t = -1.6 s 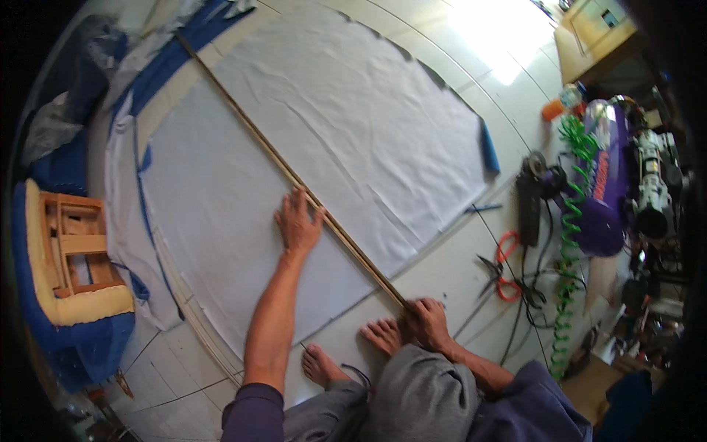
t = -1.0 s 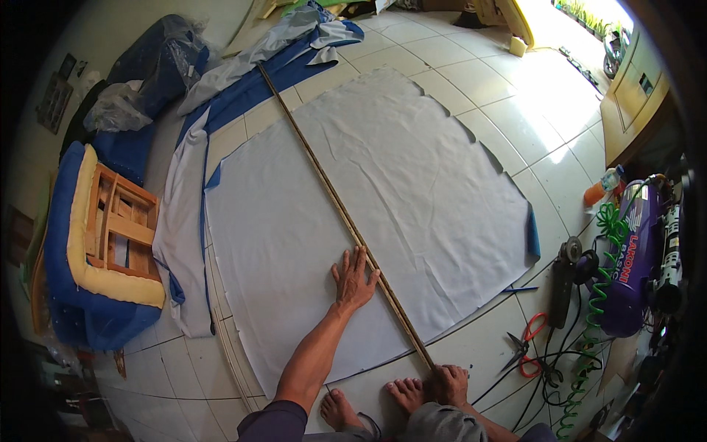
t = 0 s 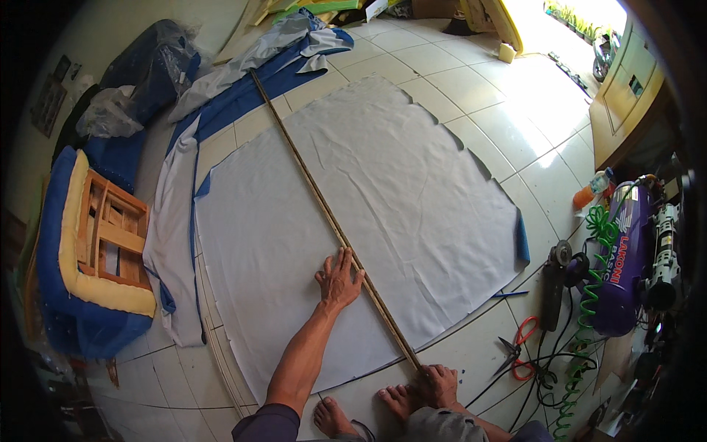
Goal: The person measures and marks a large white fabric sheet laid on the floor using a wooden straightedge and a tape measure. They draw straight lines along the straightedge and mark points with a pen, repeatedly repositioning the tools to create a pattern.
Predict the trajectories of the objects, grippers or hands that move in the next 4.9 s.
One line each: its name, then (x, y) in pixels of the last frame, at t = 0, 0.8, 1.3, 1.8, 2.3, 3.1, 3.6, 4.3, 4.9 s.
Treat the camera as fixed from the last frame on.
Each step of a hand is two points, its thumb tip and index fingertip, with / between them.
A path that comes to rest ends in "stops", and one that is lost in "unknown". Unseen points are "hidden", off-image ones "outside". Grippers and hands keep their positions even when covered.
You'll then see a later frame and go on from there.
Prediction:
long wooden straightedge: (336, 227) (338, 247) (329, 215) (320, 195) (318, 190) (327, 217) (347, 216) (358, 213) (364, 214)
blue pen: (510, 295) (510, 295) (523, 285) (307, 128) (300, 131) (431, 360) (461, 365) stops
left hand: (361, 274)/(348, 249) (351, 268)/(340, 249) (332, 232)/(322, 213) (347, 240)/(332, 218) (349, 242)/(334, 218) (308, 256)/(295, 244) (263, 323)/(250, 313) (326, 277)/(314, 260) (380, 242)/(366, 219)
right hand: (419, 383)/(422, 368) (511, 318)/(516, 301) (519, 297)/(523, 290) (295, 126)/(295, 129) (293, 130)/(299, 138) (418, 377)/(420, 365) (446, 385)/(449, 376) (439, 383)/(444, 373) (441, 382)/(448, 368)

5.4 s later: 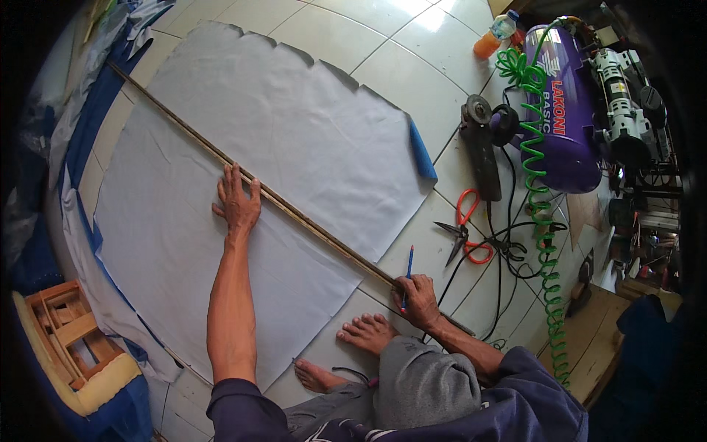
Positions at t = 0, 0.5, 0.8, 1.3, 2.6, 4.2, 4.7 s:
long wooden straightedge: (268, 193) (254, 182) (238, 169) (230, 159) (247, 171) (311, 56) (228, 162)
blue pen: (408, 274) (409, 275) (411, 271) (237, 142) (423, 276) hidden (403, 252)
large white fabric sheet: (260, 188) (260, 188) (260, 188) (260, 188) (260, 188) (268, 160) (272, 139)
left hand: (258, 183)/(237, 165) (261, 184)/(232, 169) (263, 183)/(239, 168) (266, 186)/(243, 169) (264, 183)/(243, 166) (352, 107)/(333, 91) (248, 239)/(227, 231)
right hand: (399, 297)/(400, 280) (403, 302)/(402, 281) (403, 294)/(402, 277) (242, 151)/(241, 141) (429, 291)/(418, 279) (456, 266)/(461, 248) (399, 282)/(395, 271)

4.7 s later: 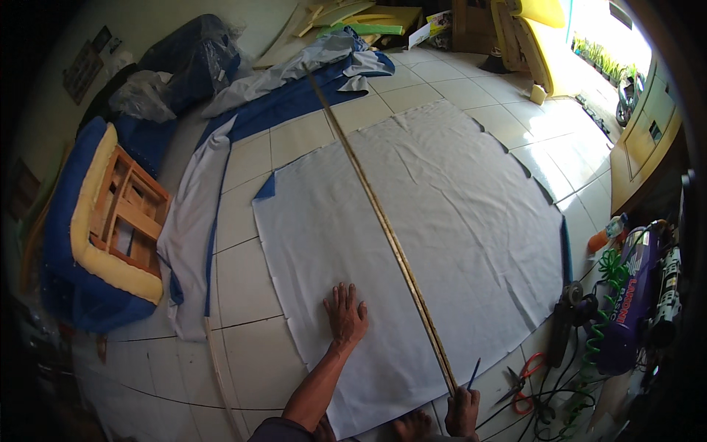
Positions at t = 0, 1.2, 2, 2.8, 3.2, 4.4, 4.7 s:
long wooden straightedge: (392, 240) (374, 243) (417, 292) (400, 269) (369, 235) (377, 266) (367, 235)
blue pen: (473, 379) (466, 374) (472, 400) (456, 378) (363, 200) (489, 377) (458, 333)
left hand: (362, 304)/(350, 286) (388, 275)/(377, 254) (379, 273)/(368, 250) (382, 278)/(372, 256) (392, 284)/(379, 263) (381, 276)/(374, 253) (247, 378)/(241, 366)
right hand: (455, 400)/(458, 390) (450, 396)/(455, 385) (453, 421)/(462, 409) (453, 396)/(460, 382) (363, 205)/(366, 202) (480, 401)/(481, 384) (449, 351)/(454, 341)

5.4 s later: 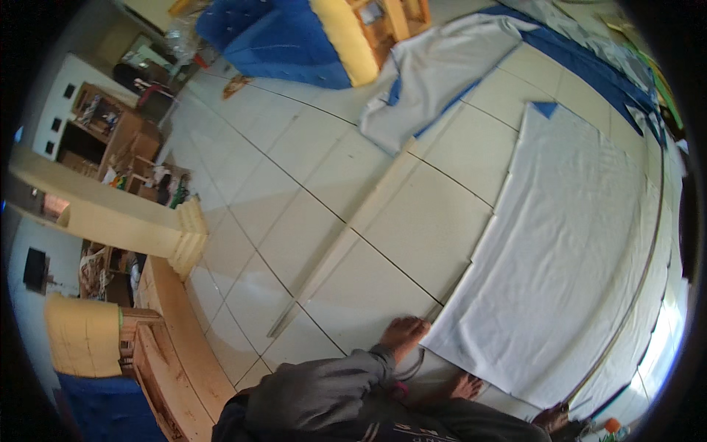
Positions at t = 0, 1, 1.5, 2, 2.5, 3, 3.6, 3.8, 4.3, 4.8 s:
long wooden straightedge: (652, 260) (644, 262) (648, 260) (629, 342) stops
blue pen: hidden hidden hidden (520, 313) (509, 321) (508, 323) (595, 361) (603, 374) (563, 321) (571, 337)
teal and pink tape measure: (400, 391) hidden hidden (492, 330) (472, 324) (474, 319) (429, 258) (445, 254) (451, 251) (452, 252)
left hand: (420, 336)/(425, 325) (423, 333)/(429, 322) (417, 330)/(419, 319) (486, 341)/(504, 315) (482, 320)/(491, 313) (491, 309)/(494, 300) (450, 273)/(444, 270) (461, 264)/(449, 260) (466, 262)/(457, 252) (465, 263)/(455, 253)
right hand: (565, 401)/(574, 400) (568, 341)/(577, 336) (568, 366)/(575, 362) (514, 330)/(505, 324) (498, 333)/(489, 327) (481, 339)/(486, 334) (590, 360)/(584, 359) (586, 359)/(595, 362) (534, 332)/(554, 326) (545, 340)/(565, 332)

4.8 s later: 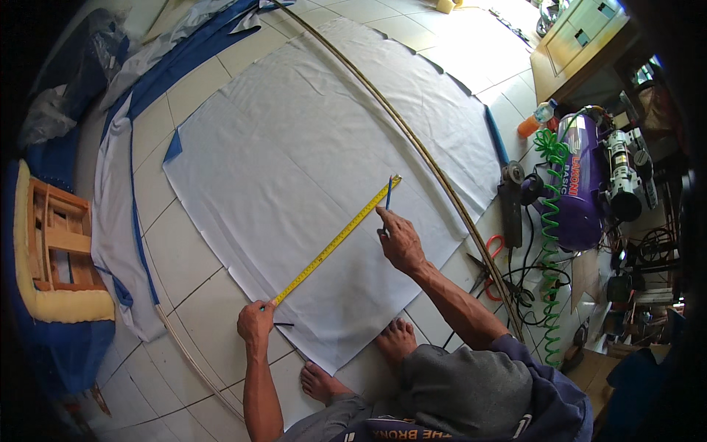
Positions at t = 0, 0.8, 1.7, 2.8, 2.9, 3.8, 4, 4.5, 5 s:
blue pen: (388, 201) (391, 242) (380, 224) (322, 253) (340, 236) (431, 244) (402, 222) (296, 180) (220, 165)
teal and pink tape measure: (263, 309) (240, 344) (234, 353) (237, 353) (235, 354) (180, 309) (171, 289) (167, 285) (169, 283)
left hand: (273, 303)/(264, 307) (249, 337)/(241, 340) (244, 346)/(237, 349) (246, 348)/(239, 351) (245, 347)/(239, 350) (185, 299)/(184, 305) (177, 279)/(176, 286) stops
right hand: (379, 235)/(378, 208) (385, 238)/(380, 229) (364, 221)/(359, 216) (313, 261)/(308, 258) (322, 236)/(317, 229) (422, 266)/(421, 244) (395, 249)/(391, 226) (282, 185)/(275, 169) (213, 180)/(219, 183)

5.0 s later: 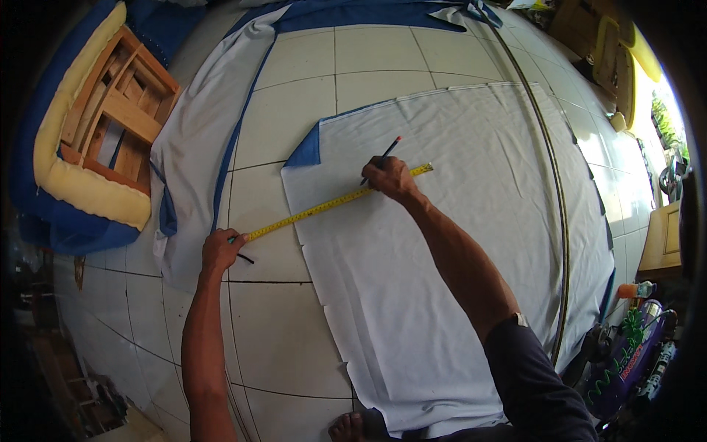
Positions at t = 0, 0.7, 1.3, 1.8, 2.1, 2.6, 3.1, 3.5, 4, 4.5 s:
long wooden straightedge: (556, 177) (556, 177) (557, 185) (555, 182) (564, 199) (520, 231) (431, 235) (441, 220) (438, 204) (392, 226)
blue pen: (382, 158) (378, 163) (544, 335) (544, 344) (546, 361) (516, 413) (452, 356) (462, 355) (459, 333) (419, 321)
teal and pink tape measure: (233, 240) (233, 240) (330, 323) (362, 329) (382, 254) (343, 286) (304, 315) (289, 322) (280, 318) (280, 331)
left hand: (247, 238)/(237, 240) (247, 238)/(237, 240) (341, 318)/(334, 319) (378, 321)/(365, 319) (393, 244)/(377, 245) (345, 262)/(349, 272) (303, 289)/(309, 298) (281, 302)/(284, 301) (283, 309)/(276, 310) (301, 314)/(289, 306)
right hand: (365, 171)/(366, 175) (367, 179)/(365, 178) (552, 326)/(564, 311) (549, 332)/(554, 333) (550, 345)/(553, 346) (516, 397)/(526, 394) (444, 350)/(454, 350) (454, 347)/(466, 342) (450, 324)/(463, 322) (410, 320)/(424, 309)

